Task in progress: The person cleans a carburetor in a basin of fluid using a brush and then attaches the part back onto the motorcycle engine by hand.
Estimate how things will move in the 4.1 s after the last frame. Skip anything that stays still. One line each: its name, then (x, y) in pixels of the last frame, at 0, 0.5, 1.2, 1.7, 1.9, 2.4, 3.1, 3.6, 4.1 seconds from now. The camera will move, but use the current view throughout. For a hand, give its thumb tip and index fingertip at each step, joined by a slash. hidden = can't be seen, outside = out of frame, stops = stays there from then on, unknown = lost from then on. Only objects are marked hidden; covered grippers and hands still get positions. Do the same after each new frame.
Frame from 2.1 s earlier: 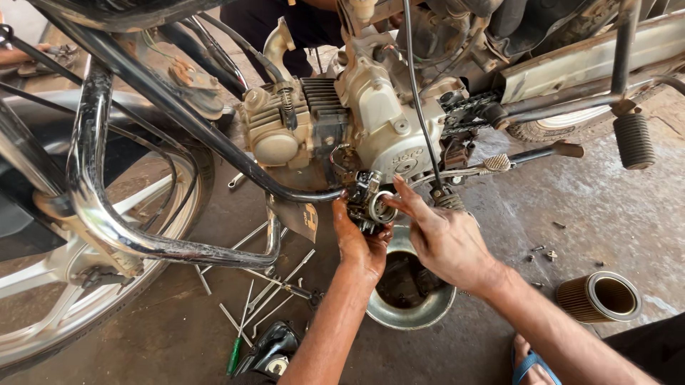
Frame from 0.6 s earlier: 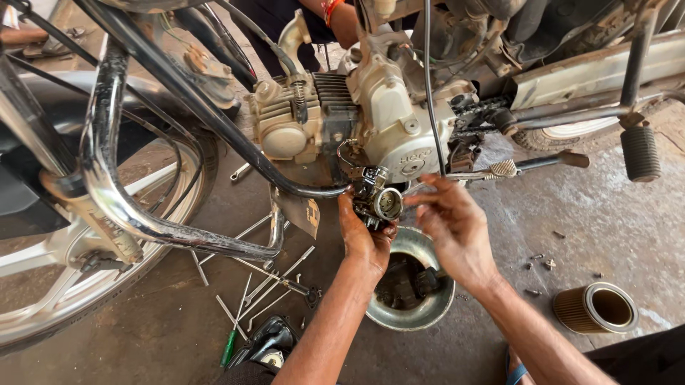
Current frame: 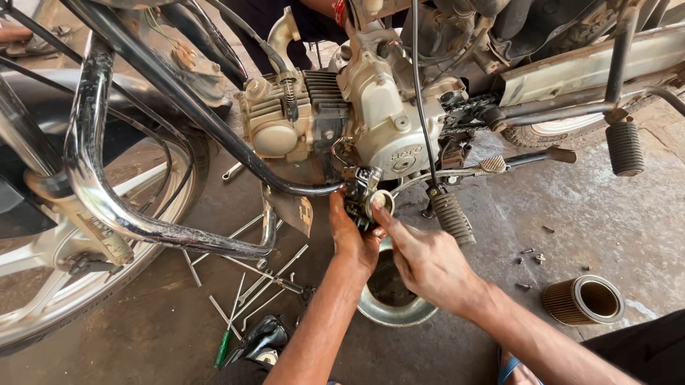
metal carburetor: (367, 199) (368, 204) (381, 193) (404, 223) (404, 226) (393, 218) (397, 213) (401, 208) (398, 203)
black rubber fuel hose: (416, 91) (416, 91) (416, 91) (416, 91) (416, 91) (385, 85) (393, 91) (391, 111) (389, 99)
left hand: (336, 191)/(362, 192) (341, 190)/(359, 190) (376, 188)/(355, 179) (402, 199)/(410, 192) (398, 200)/(404, 194) (401, 209)/(385, 199) (407, 210)/(391, 198) (411, 198)/(392, 187) (405, 197)/(387, 186)
right hand: (403, 236)/(386, 192) (413, 230)/(397, 190) (415, 239)/(406, 228) (438, 209)/(408, 205) (432, 210)/(417, 207) (420, 168)/(450, 161) (397, 179)/(402, 184) (343, 26)/outside outside/(390, 32)

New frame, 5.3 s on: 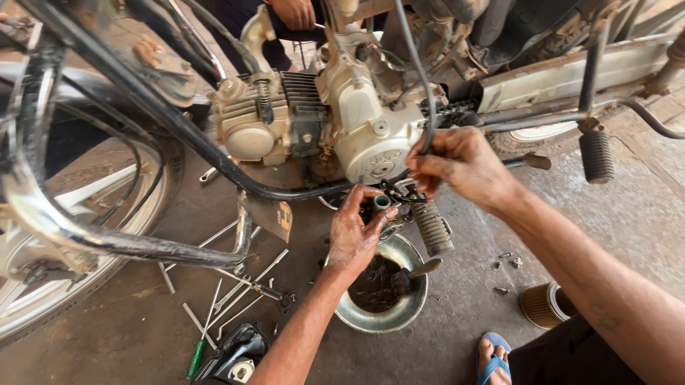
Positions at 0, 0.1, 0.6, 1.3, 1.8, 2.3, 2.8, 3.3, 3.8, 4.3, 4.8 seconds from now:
metal carburetor: (385, 213) (385, 211) (382, 211) (374, 207) (356, 212) (350, 214) (350, 221) (348, 219) (353, 223) (350, 217) (362, 222)
black rubber fuel hose: (423, 83) (414, 86) (411, 87) (415, 93) (409, 97) (398, 94) (408, 91) (405, 93) (420, 89) (412, 97) (413, 86)
left hand: (396, 209)/(381, 197) (396, 209)/(381, 196) (384, 202)/(369, 194) (350, 191)/(345, 196) (326, 196)/(334, 197) (319, 198)/(348, 188) (328, 209)/(362, 195) (322, 201)/(367, 191) (338, 204)/(380, 197) (329, 204)/(364, 192) (336, 196)/(362, 192)
right hand: (415, 164)/(411, 167) (414, 168)/(409, 171) (405, 172)/(400, 174) (411, 177)/(408, 179) (407, 183)/(401, 183) (385, 186)/(379, 184) (399, 182)/(393, 180) (407, 180)/(401, 183) (407, 176)/(399, 177) (411, 182)/(403, 184) (414, 179)/(405, 177)

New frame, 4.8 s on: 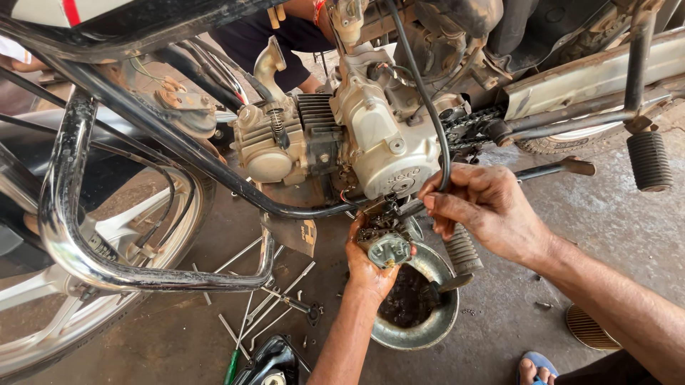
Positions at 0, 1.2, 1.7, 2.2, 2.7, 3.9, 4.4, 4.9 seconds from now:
metal carburetor: (385, 240) (400, 236) (390, 235) (390, 231) (386, 230) (408, 241) (403, 243) (397, 240)
black rubber fuel hose: (428, 105) (439, 108) (431, 108) (429, 108) (423, 110) (423, 136) (424, 136) (405, 137)
left hand: (358, 215)/(385, 209) (378, 216)/(389, 210) (358, 212)/(380, 204) (358, 215)/(381, 204) (358, 221)/(378, 206) (415, 228)/(392, 212) (404, 213)/(380, 215) (385, 200)/(369, 201)
right hand: (433, 200)/(425, 196) (438, 195)/(431, 194) (437, 194)/(429, 195) (434, 196)/(428, 197) (433, 201)/(428, 200) (431, 200)/(430, 207) (426, 200)/(423, 206) (407, 222)/(403, 215)

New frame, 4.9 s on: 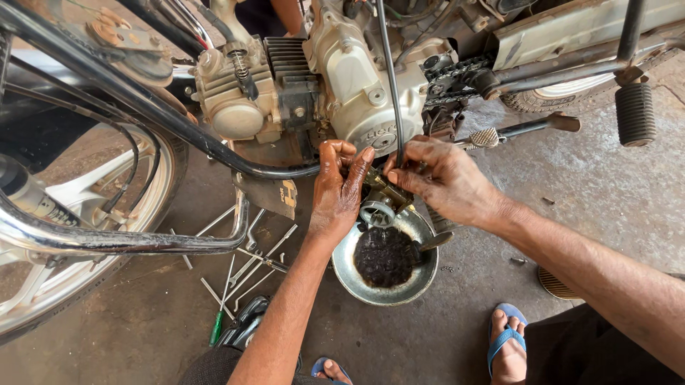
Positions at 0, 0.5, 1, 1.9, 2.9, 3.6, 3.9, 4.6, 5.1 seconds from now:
metal carburetor: (381, 197) (384, 181) (376, 192) (382, 193) (370, 183) (365, 180) stops
black rubber fuel hose: (392, 81) (422, 72) (403, 45) (418, 38) (418, 44) (399, 53) (406, 54) (413, 52) (402, 49)
left hand: (369, 153)/(352, 155) (362, 157)/(360, 156) (376, 170)/(358, 159) (387, 177)/(370, 162) (347, 149)/(345, 163) (339, 147)/(341, 169) (339, 151)/(338, 175) (340, 149)/(343, 166) (339, 147)/(341, 168)
right hand: (392, 177)/(388, 170) (400, 148)/(389, 156) (399, 172)/(389, 161) (401, 164)/(399, 162) (407, 172)/(398, 160) (399, 180)/(391, 167) (399, 177)/(391, 167) (401, 178)/(392, 163) (396, 183)/(391, 168)

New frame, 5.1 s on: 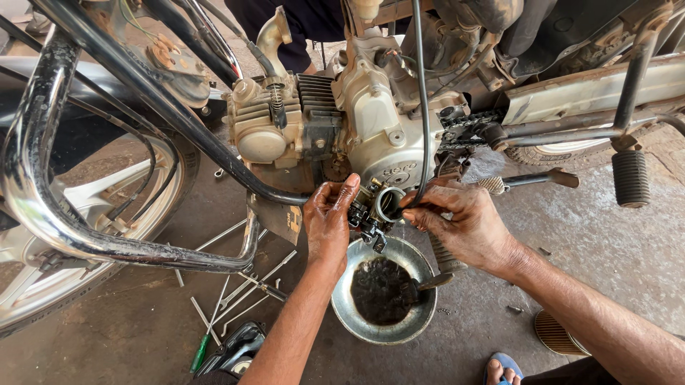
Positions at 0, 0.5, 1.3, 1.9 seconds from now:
black rubber fuel hose: (423, 98) (411, 100) (415, 105) (419, 119)
right hand: (408, 218)/(403, 204) (402, 219)/(398, 207) (403, 217)/(399, 205) (401, 52)/(418, 39)

